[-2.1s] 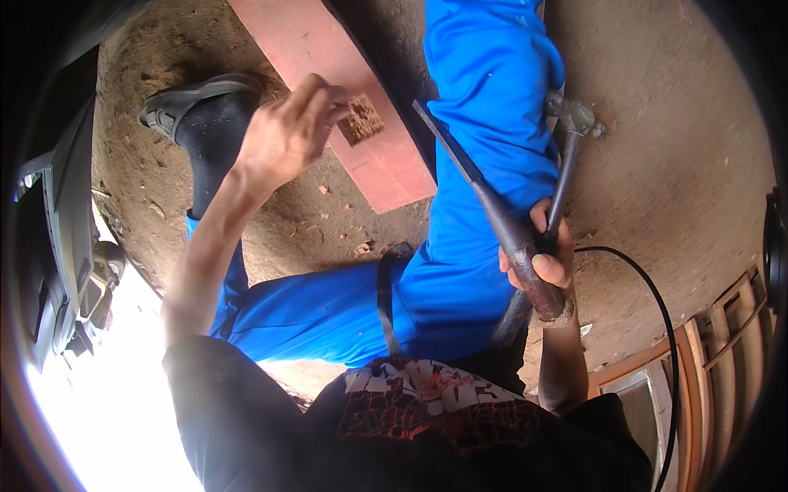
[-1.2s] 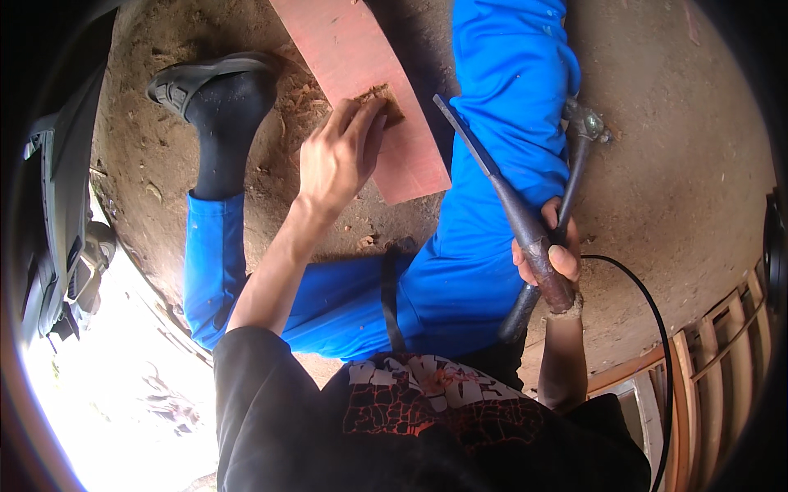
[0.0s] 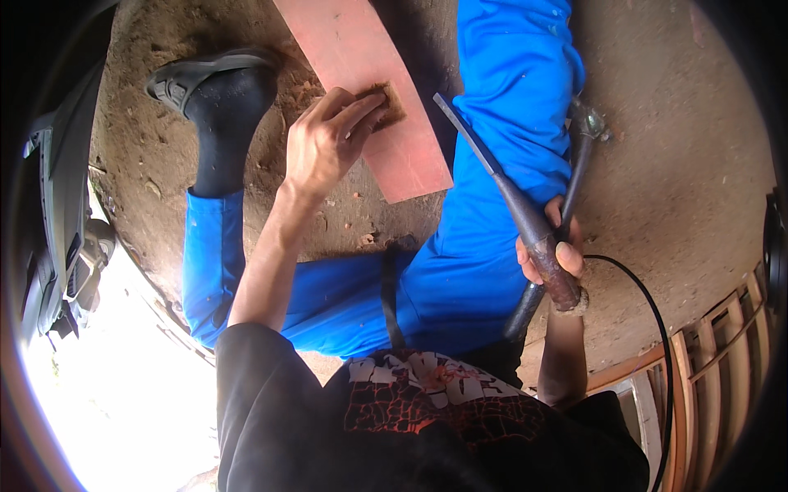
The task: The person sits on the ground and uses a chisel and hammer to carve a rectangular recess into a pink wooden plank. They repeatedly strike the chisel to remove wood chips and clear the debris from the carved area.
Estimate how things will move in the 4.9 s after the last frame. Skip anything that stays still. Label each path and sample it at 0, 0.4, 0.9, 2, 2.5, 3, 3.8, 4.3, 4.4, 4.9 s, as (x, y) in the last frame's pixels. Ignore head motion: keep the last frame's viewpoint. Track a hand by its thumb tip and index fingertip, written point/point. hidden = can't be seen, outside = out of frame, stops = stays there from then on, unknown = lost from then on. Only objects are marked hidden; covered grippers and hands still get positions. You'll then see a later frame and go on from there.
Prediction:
left hand: (373, 116)/(378, 95) (364, 106)/(378, 92) (356, 113)/(380, 90) (386, 101)/(383, 92) (377, 114)/(383, 98) (381, 103)/(384, 94) (371, 129)/(382, 100) (383, 134)/(390, 112) (381, 128)/(383, 106) (382, 120)/(385, 97)
right hand: (560, 247)/(555, 218) (561, 248)/(555, 218) (564, 247)/(556, 219) (566, 237)/(558, 215) (568, 241)/(559, 217) (568, 245)/(557, 219) (573, 243)/(560, 217) (576, 244)/(563, 219) stops

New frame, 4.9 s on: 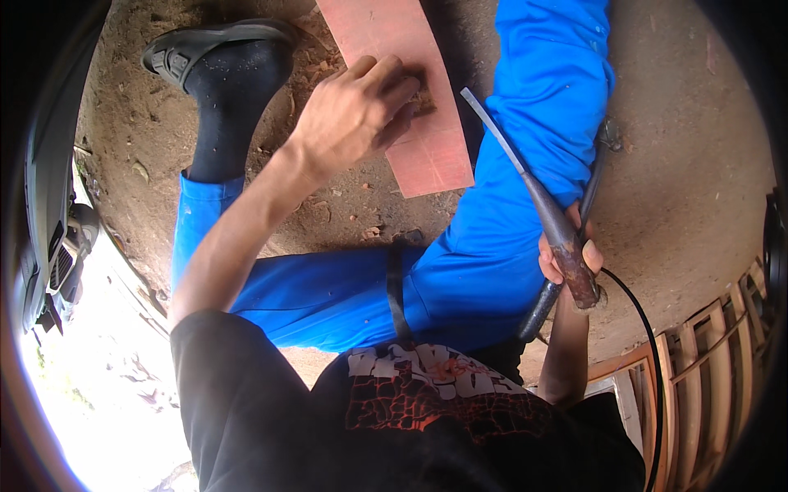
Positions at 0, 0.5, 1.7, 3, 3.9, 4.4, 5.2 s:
wood-handled steel chisel: (553, 216) (553, 218) (576, 133) (298, 52) (299, 63) (298, 119) (296, 67)
left hand: (404, 109)/(410, 86) (396, 97)/(411, 82) (486, 129)/(484, 113) (333, 21)/(321, 67) (346, 9)/(332, 42) (396, 74)/(327, 89) (352, 93)/(286, 10)
right hand: (589, 245)/(573, 221) (593, 246)/(576, 222) (613, 209)/(585, 210) (602, 208)/(585, 208) (598, 208)/(580, 208) stops

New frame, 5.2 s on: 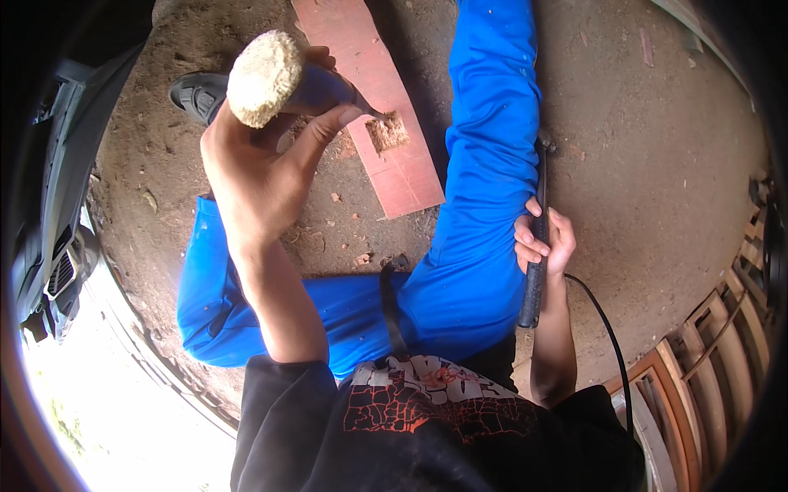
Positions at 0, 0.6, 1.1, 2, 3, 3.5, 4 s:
wood-handled steel chisel: (323, 91) (390, 155) (445, 165) (456, 113) (455, 95) (454, 89) (462, 81)
ball-peen hammer with black grip: (540, 212) (541, 214) (545, 215) (665, 294) (661, 348) (680, 346) (726, 329)
left hand: (355, 107)/(318, 57) (397, 179)/(410, 131) (479, 219)/(496, 184) (496, 133)/(522, 92) (494, 106)/(514, 52) (504, 96)/(517, 47) (512, 86)/(519, 43)
right hand: (556, 206)/(542, 211) (555, 206)/(542, 210) (531, 220)/(536, 215) (660, 339)/(618, 313) (702, 395)/(645, 351) (719, 417)/(664, 350) (747, 310)/(688, 310)

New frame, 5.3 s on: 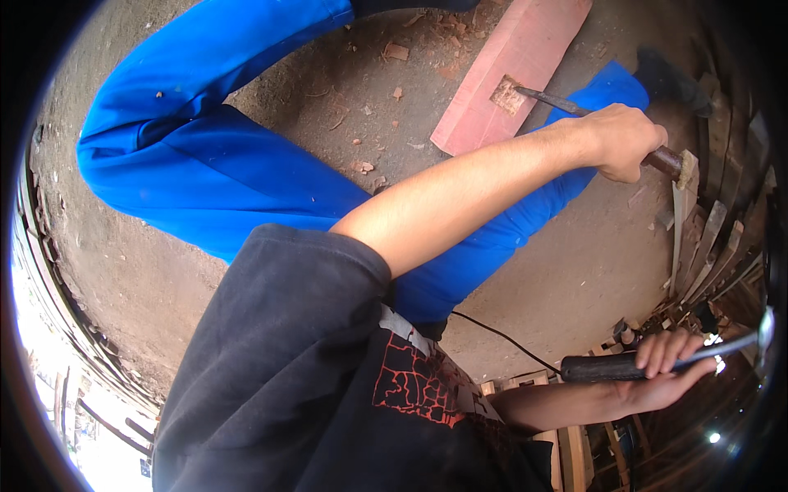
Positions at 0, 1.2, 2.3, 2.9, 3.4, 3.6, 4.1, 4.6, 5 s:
wood-handled steel chisel: (600, 125) (588, 51) (591, 156) (548, 179) (568, 159) (591, 141) (591, 131) (586, 126) (592, 120)
ball-peen hammer with black grip: (689, 357) (543, 215) (555, 199) (548, 207) (551, 212) (594, 235) (646, 422) (656, 464) (675, 430)
left hand: (627, 161)/(644, 154) (626, 15)/(635, 5) (610, 223)/(604, 180) (566, 246)/(570, 231) (584, 214)/(597, 197) (620, 184)/(625, 168) (631, 176)/(636, 158) (631, 176)/(637, 155) (639, 167)/(643, 146)
right hand: (713, 363)/(683, 354) (543, 226)/(512, 238) (551, 215)/(523, 220) (537, 224)/(522, 206) (558, 221)/(529, 226) (604, 252)/(567, 245) (641, 451)/(646, 407) (658, 478)/(654, 441) (679, 437)/(655, 414)

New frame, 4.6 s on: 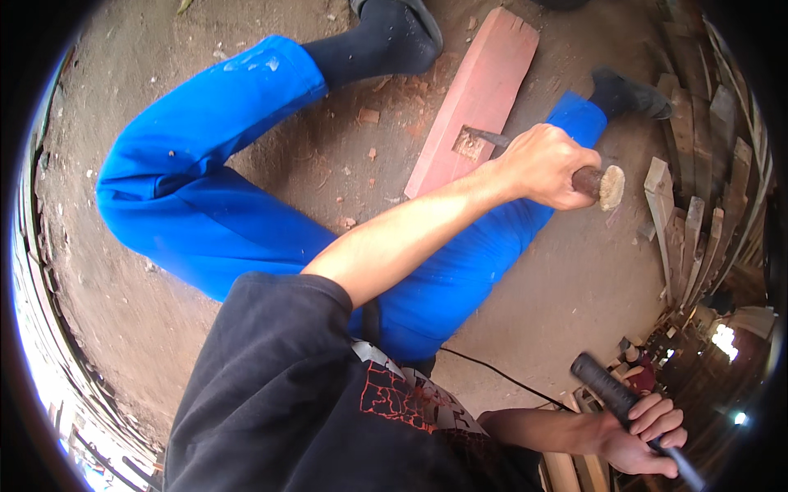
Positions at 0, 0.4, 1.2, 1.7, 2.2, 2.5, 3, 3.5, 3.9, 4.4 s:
wood-handled steel chisel: (536, 157) (540, 151) (553, 173) (539, 162) (538, 161) (538, 163) (538, 164) (542, 165) (538, 157) (547, 154)
ball-peen hammer with black grip: (665, 446) (677, 410) (650, 342) (659, 354) (614, 337) (617, 340) (607, 336) (642, 443) (656, 421) (671, 397)
left hand: (584, 192)/(586, 172) (589, 182)/(590, 162) (591, 214)/(591, 197) (580, 195)/(586, 177) (577, 195)/(584, 175) (577, 197)/(584, 178) (577, 198)/(581, 179) (580, 201)/(584, 183) (586, 193)/(587, 176) (594, 190)/(590, 173)
right hand: (672, 458)/(656, 425) (684, 415)/(651, 401) (658, 352)/(618, 351) (659, 374)/(618, 364) (615, 355)/(572, 349) (616, 360)/(573, 352) (605, 355)/(562, 348) (652, 460)/(632, 428) (666, 436)/(633, 417) (691, 409)/(651, 390)

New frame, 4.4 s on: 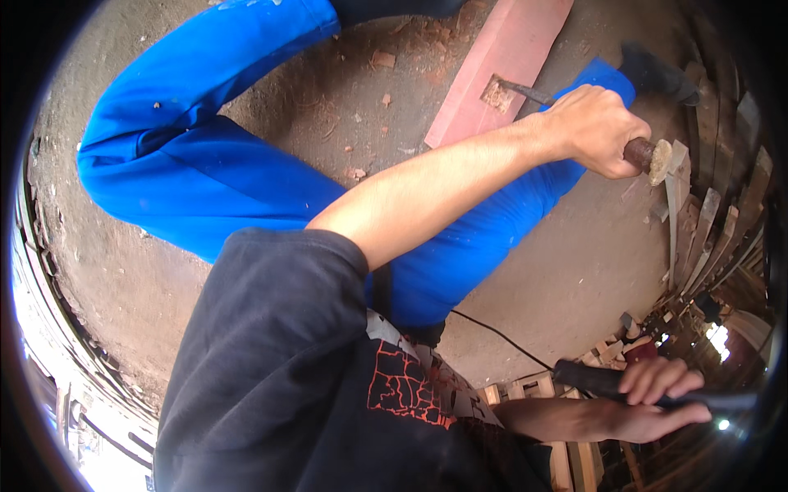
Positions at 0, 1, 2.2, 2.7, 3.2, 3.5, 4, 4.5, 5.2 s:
wood-handled steel chisel: (581, 118) (580, 117) (553, 29) (621, 106) (534, 255) (517, 257) (500, 252) (498, 249) (501, 244)
ball-peen hammer with black grip: (683, 397) (612, 272) (522, 210) (524, 205) (499, 198) (497, 197) (502, 195) (499, 193) (502, 187)
left hand: (628, 164)/(625, 146) (624, 156)/(624, 138) outside/(582, 3) (656, 87)/(635, 84) (545, 296)/(562, 276) (544, 288)/(562, 271) (479, 88)/(493, 81) (480, 86)/(487, 83) (467, 91)/(477, 77)
right hand: (698, 413)/(666, 387) (627, 277)/(586, 282) (524, 220)/(495, 241) (521, 217)/(497, 238) (471, 229)/(485, 222) (471, 221)/(481, 215) (478, 219)/(484, 215) (473, 220)/(474, 220) (487, 211)/(484, 214)

